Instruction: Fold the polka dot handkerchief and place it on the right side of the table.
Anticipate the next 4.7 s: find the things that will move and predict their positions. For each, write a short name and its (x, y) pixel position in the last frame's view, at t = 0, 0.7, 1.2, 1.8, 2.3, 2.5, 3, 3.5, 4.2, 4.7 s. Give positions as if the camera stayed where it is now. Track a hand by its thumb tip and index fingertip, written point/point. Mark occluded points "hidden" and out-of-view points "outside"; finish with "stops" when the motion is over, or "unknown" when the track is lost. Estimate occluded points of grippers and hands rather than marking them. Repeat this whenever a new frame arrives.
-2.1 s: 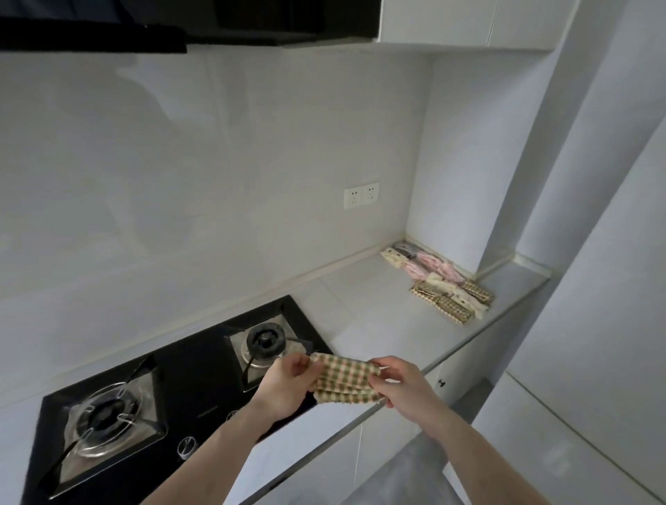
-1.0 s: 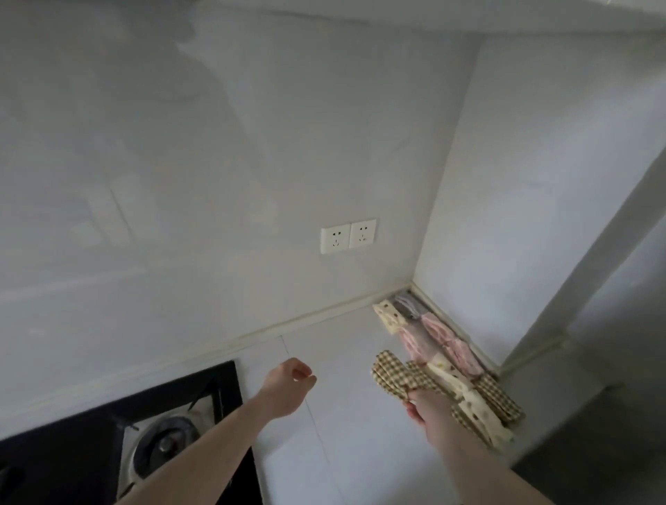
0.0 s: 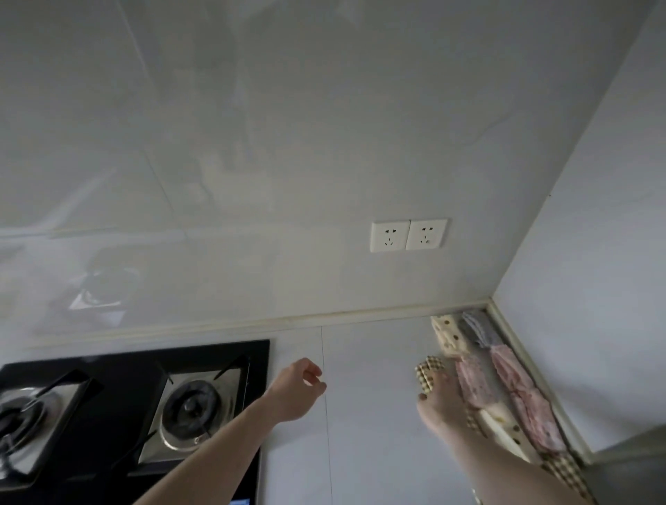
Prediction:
left hand: (324, 381)/(321, 374) outside outside outside outside outside outside outside outside outside
right hand: (428, 400)/(432, 381) outside outside outside outside outside outside outside outside outside

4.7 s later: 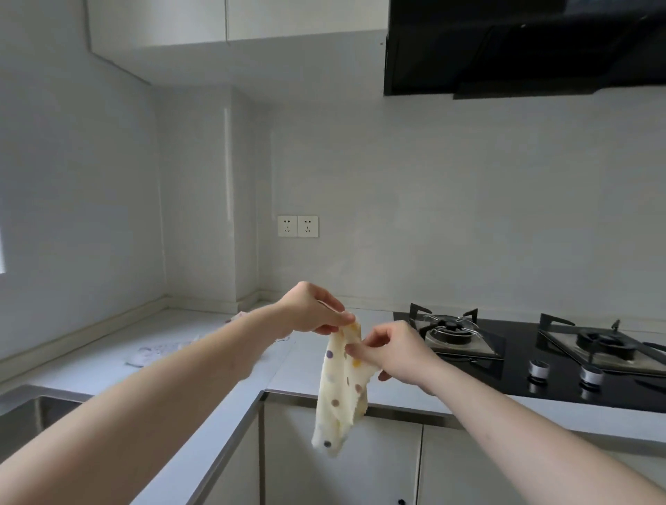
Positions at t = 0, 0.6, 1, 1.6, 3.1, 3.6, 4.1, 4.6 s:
cream polka dot handkerchief: (341, 385) (341, 393) (342, 395) (356, 380) (361, 366) (351, 316) (361, 370) (355, 376)
left hand: (356, 318)/(342, 312) (339, 323)/(343, 317) (344, 311)/(346, 308) (342, 316)/(345, 314) (327, 313)/(325, 317) (328, 274)/(313, 288) (325, 304)/(317, 313) (329, 331)/(333, 334)
right hand: (347, 344)/(362, 354) (368, 332)/(365, 339) (344, 316)/(358, 327) (388, 331)/(386, 347) (399, 316)/(393, 319) (404, 283)/(403, 292) (404, 308)/(400, 317) (395, 333)/(388, 335)

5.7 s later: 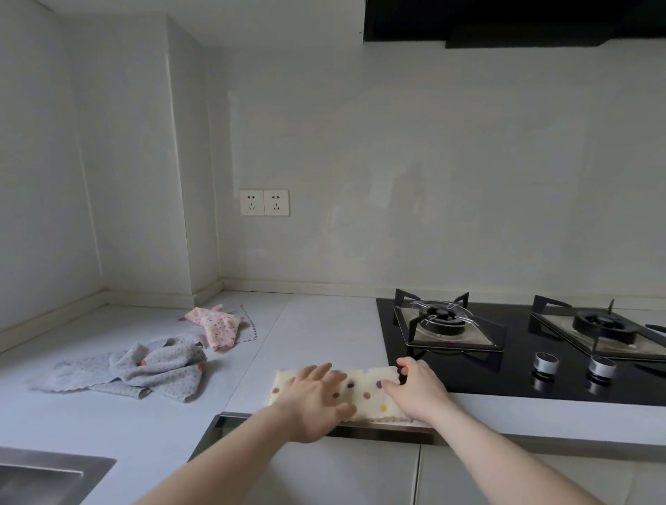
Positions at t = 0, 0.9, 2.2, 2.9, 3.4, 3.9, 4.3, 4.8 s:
cream polka dot handkerchief: (352, 394) (318, 392) (313, 374) (308, 385) (313, 387) (316, 375) (381, 258) (595, 196)
left hand: (352, 403)/(345, 373) (280, 382)/(280, 371) (293, 382)/(282, 367) (294, 383)/(283, 371) (307, 363)/(290, 368) (300, 365)/(295, 368) (361, 220)/(337, 247) (564, 177)/(557, 170)
right hand: (381, 379)/(396, 358) (342, 352)/(343, 347) (327, 360)/(332, 351) (332, 393)/(321, 388) (321, 394)/(318, 389) (327, 387)/(327, 373) (396, 272)/(402, 265) (637, 201)/(632, 210)

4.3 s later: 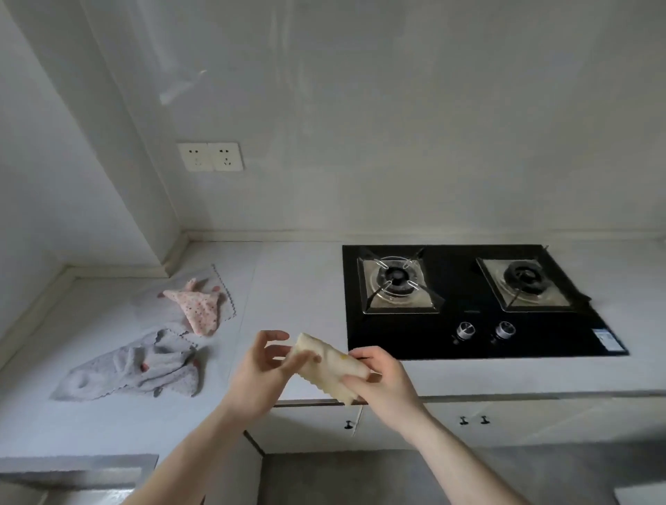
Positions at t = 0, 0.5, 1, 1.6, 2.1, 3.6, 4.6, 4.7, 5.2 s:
cream polka dot handkerchief: (331, 368) (583, 350) outside outside outside outside outside outside outside
left hand: (312, 351)/(294, 339) (494, 315)/(493, 299) outside outside outside outside outside outside (665, 243)/(661, 241)
right hand: (343, 380)/(349, 360) (534, 362)/(534, 350) outside outside outside outside outside outside outside

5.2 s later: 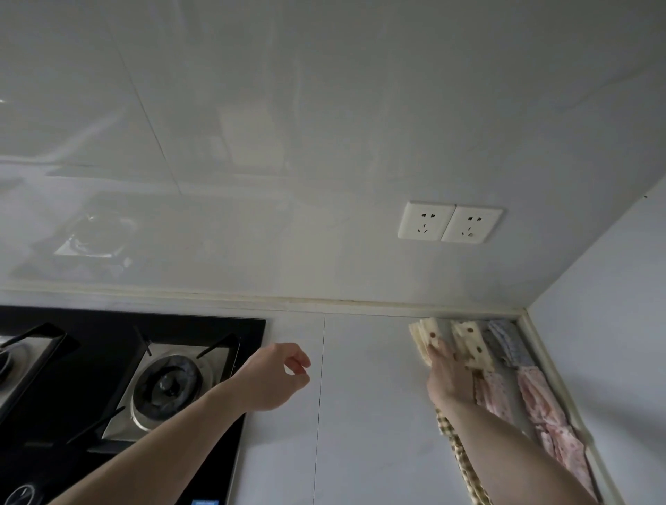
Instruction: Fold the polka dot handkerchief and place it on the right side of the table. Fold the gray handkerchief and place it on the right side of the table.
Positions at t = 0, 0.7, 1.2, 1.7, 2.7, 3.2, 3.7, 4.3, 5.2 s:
cream polka dot handkerchief: (429, 340) (436, 341) (391, 417) hidden hidden hidden hidden hidden hidden
left hand: (307, 373)/(310, 366) (281, 388)/(285, 378) outside unknown
right hand: (444, 368)/(431, 342) (434, 371)/(434, 358) (157, 435)/(160, 386) outside outside outside outside unknown

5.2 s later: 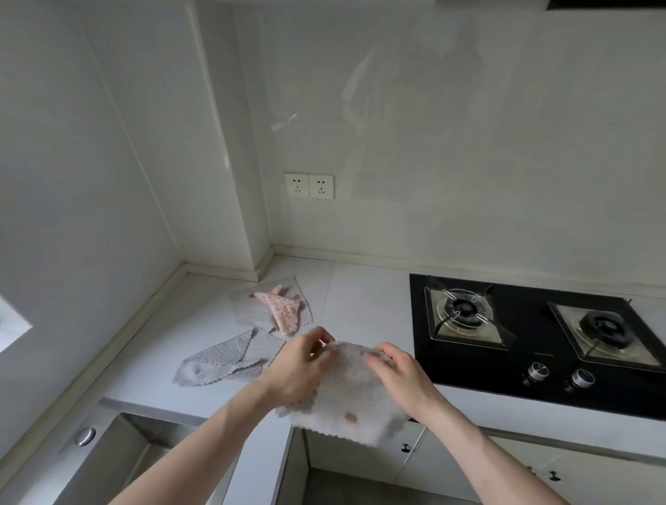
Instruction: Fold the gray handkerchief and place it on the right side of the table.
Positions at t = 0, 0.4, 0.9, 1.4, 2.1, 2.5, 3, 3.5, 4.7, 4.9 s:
gray patterned handkerchief: (346, 396) (345, 399) (337, 394) (365, 370) (372, 364) (372, 350) (374, 369) (377, 367) (354, 364) (351, 365)
left hand: (336, 346)/(332, 354) (317, 368)/(332, 367) (337, 350)/(346, 352) (329, 338)/(322, 346) (351, 334)/(348, 329) (349, 327)/(352, 325) (345, 376)/(351, 375) (345, 376)/(345, 368) (330, 369)/(333, 355) (328, 369)/(333, 357)
right hand: (363, 355)/(371, 370) (382, 371)/(389, 379) (381, 356)/(379, 361) (407, 325)/(408, 336) (395, 324)/(394, 327) (405, 330)/(404, 333) (408, 393)/(406, 394) (408, 378)/(409, 364) (358, 359)/(360, 354) (344, 362)/(344, 358)

